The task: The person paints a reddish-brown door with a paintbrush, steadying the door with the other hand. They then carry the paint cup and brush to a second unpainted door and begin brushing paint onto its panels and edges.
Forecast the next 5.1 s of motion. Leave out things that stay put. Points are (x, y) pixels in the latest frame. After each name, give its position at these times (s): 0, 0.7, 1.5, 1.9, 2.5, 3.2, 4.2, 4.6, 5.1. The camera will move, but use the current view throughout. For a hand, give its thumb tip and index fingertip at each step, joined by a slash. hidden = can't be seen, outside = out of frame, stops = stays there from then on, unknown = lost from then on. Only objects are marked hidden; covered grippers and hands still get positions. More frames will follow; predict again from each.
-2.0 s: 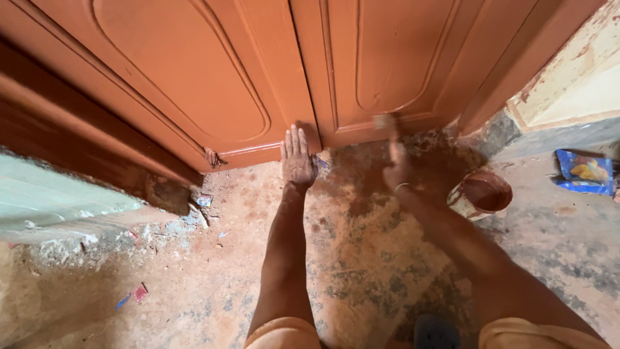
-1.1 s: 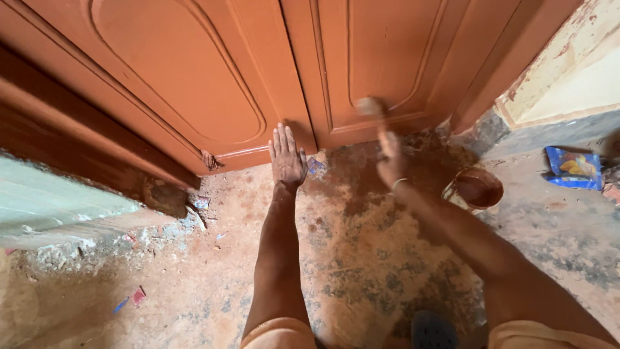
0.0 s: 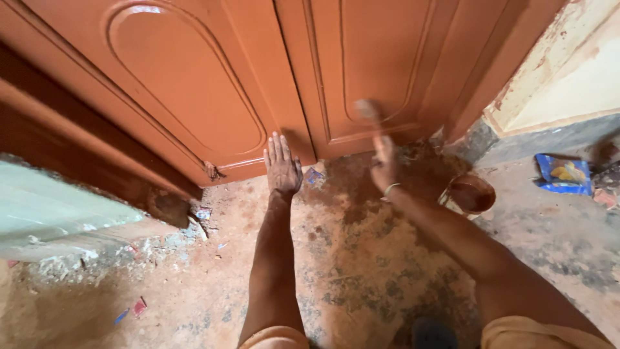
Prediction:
paintbrush: (374, 121) (314, 131) (317, 140) (288, 83) (291, 122) (297, 165) (338, 145) (336, 61) (332, 112)
left hand: (297, 154)/(280, 131) (300, 151)/(284, 127) (295, 152)/(278, 128) (286, 159)/(268, 135) (278, 161)/(259, 139) (271, 163)/(250, 143) (302, 148)/(286, 124) (305, 152)/(289, 127) (300, 149)/(283, 125)
right hand: (375, 152)/(386, 124) (336, 152)/(336, 131) (322, 166)/(315, 148) (307, 152)/(303, 129) (295, 158)/(289, 135) (293, 173)/(289, 160) (340, 168)/(339, 148) (349, 133)/(349, 105) (346, 144)/(340, 125)

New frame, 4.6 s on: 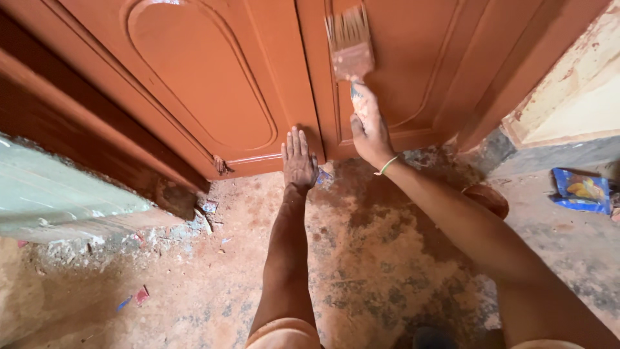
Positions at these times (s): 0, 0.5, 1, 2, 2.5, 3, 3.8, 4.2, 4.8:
paintbrush: (353, 61) (345, 113) (358, 100) (368, 94) (356, 127) (351, 113) (326, 99) (339, 145) (394, 175)
left hand: (315, 151)/(300, 125) (310, 148)/(294, 123) (307, 151)/(291, 125) (310, 150)/(296, 124) (317, 148)/(303, 121) (311, 151)/(297, 124) (310, 152)/(295, 126) (309, 157)/(295, 131) (304, 176)/(285, 152)
right hand: (361, 135)/(363, 107) (357, 147)/(353, 127) (355, 147)/(357, 117) (364, 142)/(367, 113) (354, 148)/(359, 125) (350, 149)/(352, 127) (335, 146)/(339, 124) (349, 175)/(347, 152) (370, 182)/(385, 168)

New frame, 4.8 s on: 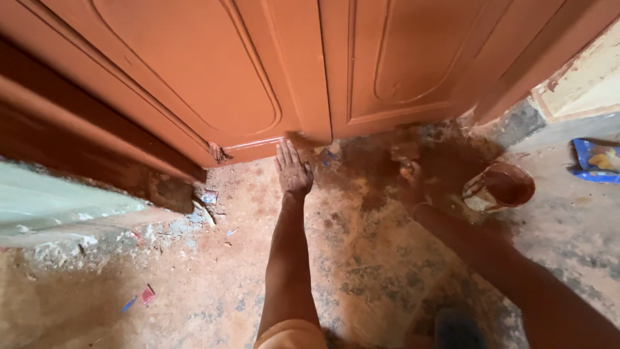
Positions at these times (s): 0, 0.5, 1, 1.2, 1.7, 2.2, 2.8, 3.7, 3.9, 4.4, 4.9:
paintbrush: (406, 153) (345, 150) (347, 152) (384, 148) (322, 158) (408, 139) (330, 132) (331, 102) (417, 69) (348, 40) (333, 138)
left hand: (308, 158)/(287, 133) (304, 153)/(282, 131) (303, 154)/(282, 131) (301, 151)/(280, 129) (303, 152)/(281, 127) (303, 144)/(281, 119) (304, 123)/(286, 97) (296, 130)/(275, 100) (298, 125)/(281, 94) (307, 129)/(289, 98) (297, 128)/(278, 98)
right hand: (381, 161)/(396, 145) (342, 157)/(350, 146) (330, 162)/(340, 148) (365, 153)/(377, 142) (337, 176)/(333, 153) (381, 149)/(400, 132) (341, 154)/(348, 124) (349, 140)/(355, 111) (392, 117)/(415, 94) (361, 118)/(367, 89) (334, 157)/(335, 137)

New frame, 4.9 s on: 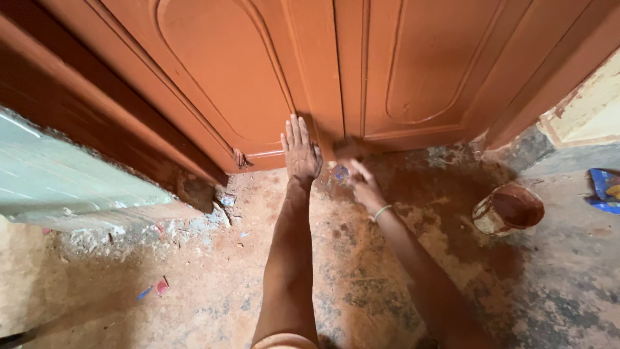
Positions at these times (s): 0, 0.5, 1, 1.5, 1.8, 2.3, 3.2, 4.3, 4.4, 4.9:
paintbrush: (347, 153) (330, 89) (338, 126) (337, 116) (332, 148) (329, 103) (331, 108) (334, 138) (338, 156) (344, 84)
right hand: (347, 171)/(349, 152) (338, 153)/(341, 128) (341, 155)/(337, 135) (348, 158)/(351, 130) (338, 163)/(334, 145) (337, 160)/(338, 132) (339, 162)/(338, 133) (338, 167)/(336, 141) (338, 173)/(338, 150) (343, 156)/(347, 128)

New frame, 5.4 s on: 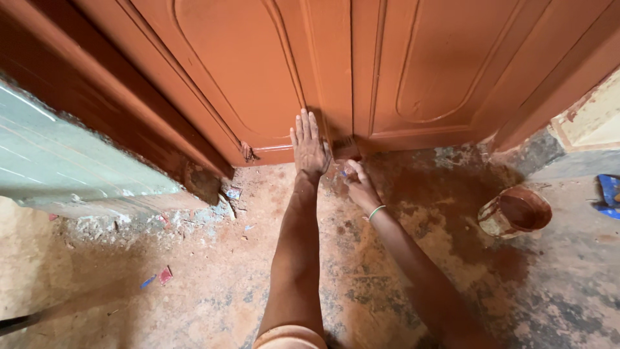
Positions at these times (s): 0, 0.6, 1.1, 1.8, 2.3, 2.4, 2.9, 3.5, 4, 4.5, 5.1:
paintbrush: (347, 152) (340, 104) (344, 126) (343, 151) (348, 96) (346, 117) (351, 115) (343, 153) (374, 29) (455, 128) (568, 229)
left hand: (326, 139)/(309, 107) (323, 138)/(308, 107) (322, 137)/(308, 105) (324, 138)/(307, 107) (324, 139)/(309, 108) (323, 137)/(307, 105) (322, 135)/(308, 105) (322, 134)/(305, 104) (320, 138)/(306, 108) (382, 155)/(381, 125) (476, 232)/(472, 227)
right hand: (342, 165)/(342, 140) (343, 156)/(345, 126) (347, 162)/(348, 137) (345, 170)/(342, 140) (349, 156)/(352, 125) (348, 157)/(350, 127) (349, 154)/(349, 129) (343, 164)/(344, 142) (379, 105)/(384, 71) (481, 172)/(485, 137) (576, 265)/(579, 253)

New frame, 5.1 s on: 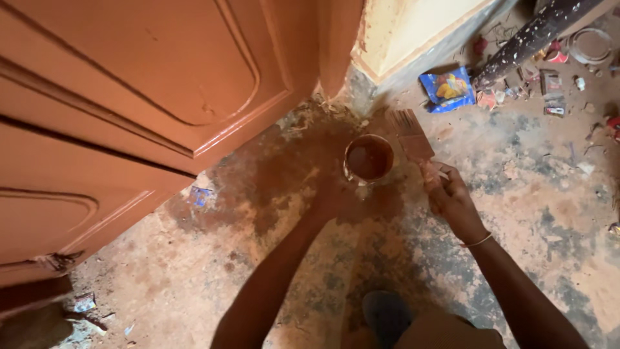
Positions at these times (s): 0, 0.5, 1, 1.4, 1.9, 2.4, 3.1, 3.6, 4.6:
paintbrush: (416, 146) (404, 156) (392, 154) (336, 153) (138, 170) hidden hidden hidden hidden
paint cup: (368, 160) (367, 160) (344, 170) (242, 226) hidden hidden hidden hidden hidden
left hand: (353, 183)/(349, 177) (359, 176)/(359, 195) (330, 178)/(335, 176) (251, 226)/(250, 202) outside unknown
right hand: (432, 178)/(431, 163) (419, 195)/(419, 173) (413, 195)/(411, 169) (367, 200)/(360, 166) (239, 278)/(207, 189) unknown

